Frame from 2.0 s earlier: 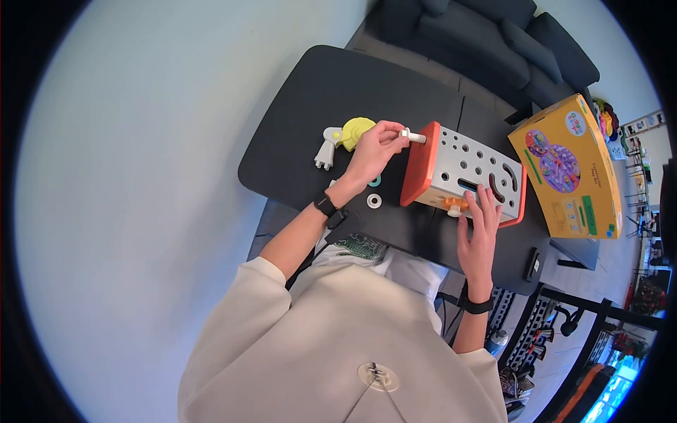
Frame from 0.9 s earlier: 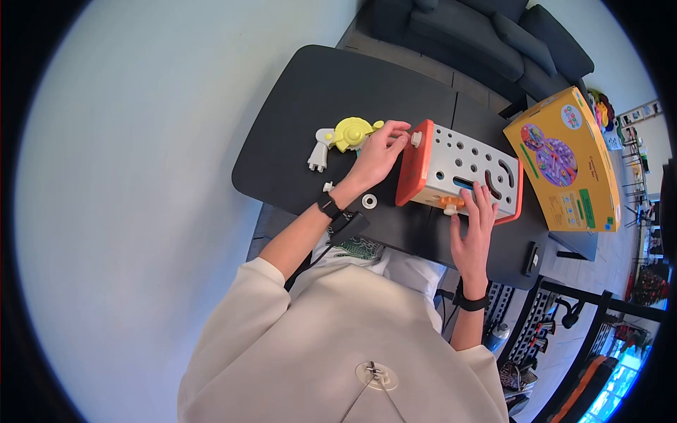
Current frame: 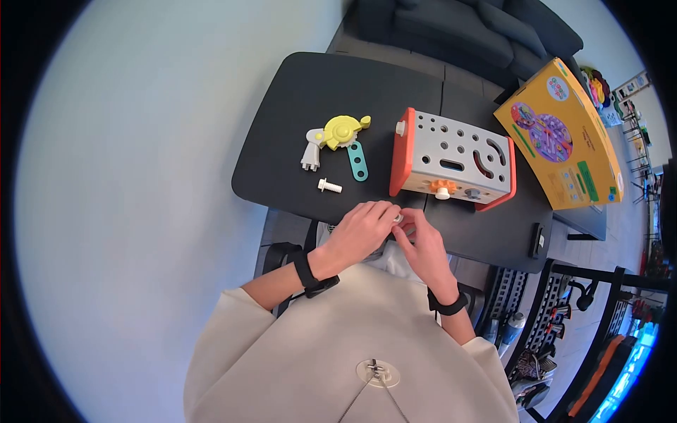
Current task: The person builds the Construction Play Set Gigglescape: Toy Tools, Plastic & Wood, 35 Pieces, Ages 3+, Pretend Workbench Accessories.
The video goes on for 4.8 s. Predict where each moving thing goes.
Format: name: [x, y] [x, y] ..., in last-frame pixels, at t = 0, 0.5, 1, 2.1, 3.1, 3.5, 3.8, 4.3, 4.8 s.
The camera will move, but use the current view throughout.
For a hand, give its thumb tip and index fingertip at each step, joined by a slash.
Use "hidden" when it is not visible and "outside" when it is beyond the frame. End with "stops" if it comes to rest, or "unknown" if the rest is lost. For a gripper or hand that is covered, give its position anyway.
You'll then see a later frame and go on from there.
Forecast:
wooden toy workbench with orange sides: [453, 161] [453, 161] [453, 161] [455, 168] [450, 172] [456, 175] stops
white toy bolt: [401, 128] [401, 128] [401, 128] [393, 137] [398, 156] [403, 177] [402, 190] stops
white toy nut: [398, 219] [417, 224] [451, 217] [482, 192] [453, 219] [474, 194] [449, 196] [418, 192] [412, 192]
left hand: [389, 222]/[394, 209] [410, 232]/[419, 215] [403, 187]/[399, 150] [417, 154]/[396, 125] [390, 148]/[396, 145] [389, 187]/[395, 162] [389, 203]/[395, 176] [387, 184]/[391, 176] [387, 187]/[389, 185]
right hand: [395, 227]/[402, 212] [415, 226]/[414, 218] [457, 217]/[447, 213] [490, 188]/[474, 178] [459, 213]/[445, 213] [481, 188]/[466, 184] [454, 193]/[447, 190] [422, 189]/[424, 187] [415, 194]/[416, 188]

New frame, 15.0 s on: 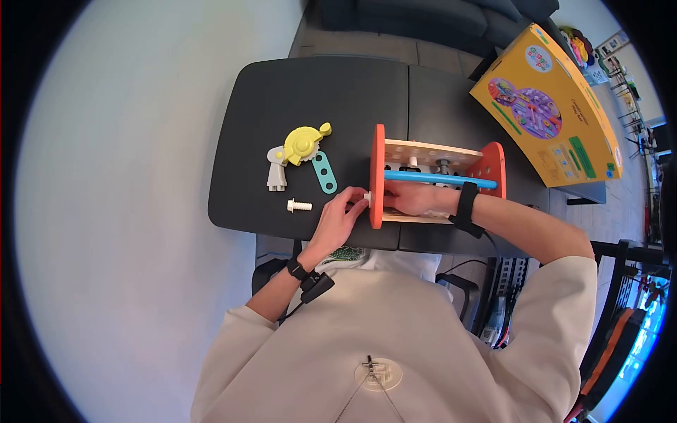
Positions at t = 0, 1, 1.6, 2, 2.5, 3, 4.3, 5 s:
wooden toy workbench with orange sides: [436, 178] [437, 180] [439, 148] [427, 162] stops
white toy bolt: [368, 199] [371, 201] [365, 110] [360, 134] stops
white toy bolt: [299, 206] [299, 206] [299, 206] [299, 206] [299, 206] [310, 198] [486, 180] [486, 183]
left hand: [364, 199]/[363, 191] [366, 159]/[382, 164] [372, 174]/[362, 133] [361, 199]/[358, 166] [285, 212]/[290, 191] [304, 207]/[301, 191] [494, 192]/[509, 150] [470, 183]/[491, 153]
right hand: [377, 198]/[376, 196] [509, 161]/[482, 168] [516, 178]/[500, 159] [496, 191]/[485, 182] [469, 238]/[482, 214] [434, 256]/[436, 243] [506, 187]/[496, 178] [509, 188]/[494, 180]

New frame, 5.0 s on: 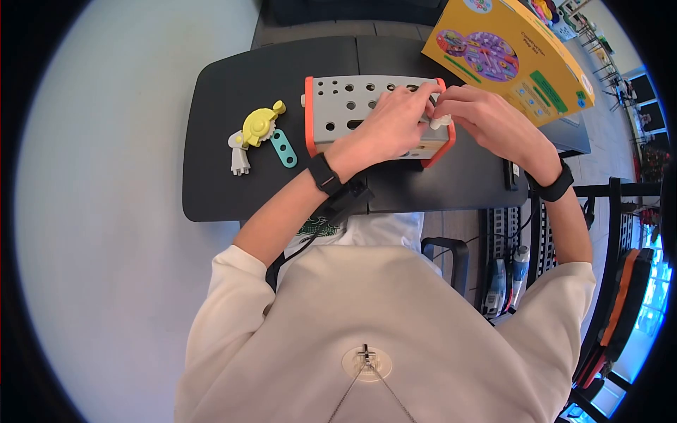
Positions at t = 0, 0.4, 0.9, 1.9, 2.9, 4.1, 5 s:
left hand: [423, 125]/[438, 91] [438, 128]/[444, 85] [443, 132]/[443, 77] [430, 122]/[434, 86] [436, 133]/[438, 77] [428, 128]/[430, 69] [423, 125]/[429, 68]
right hand: [462, 118]/[443, 111] [444, 118]/[453, 107] [441, 114]/[442, 102] [437, 115]/[434, 102] [437, 115]/[441, 108] [430, 124]/[439, 111] [437, 124]/[442, 111]

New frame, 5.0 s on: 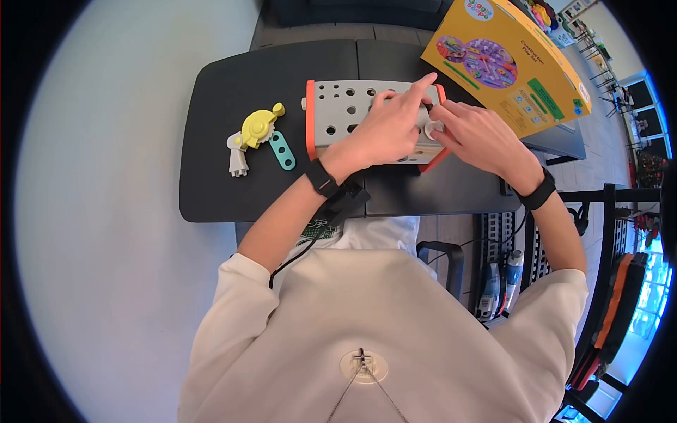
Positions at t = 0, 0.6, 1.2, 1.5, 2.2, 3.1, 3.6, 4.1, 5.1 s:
white toy bolt: [434, 129] [434, 126] [428, 129] [426, 130] hidden [392, 164] stops
yellow and grey toy circular saw: [253, 131] [253, 131] [253, 131] [253, 131] [249, 110] [333, 80] [333, 90] stops
teal three-hole strip: [282, 149] [282, 149] [282, 149] [282, 149] [282, 149] [282, 149] [282, 149] [281, 162] [330, 133]
left hand: [423, 131]/[430, 74] [419, 130]/[430, 79] [422, 140]/[438, 87] [428, 142]/[442, 92] [244, 131]/[229, 117] [333, 85]/[323, 45] [329, 91]/[319, 48] [269, 161]/[279, 144] [314, 138]/[319, 114]
right hand: [436, 130]/[441, 118] [438, 126]/[440, 113] [434, 133]/[442, 125] [433, 130]/[444, 124] [400, 136]/[408, 125] [341, 89]/[346, 78] [342, 96]/[345, 82] [365, 120]/[369, 105] [351, 149]/[355, 127]

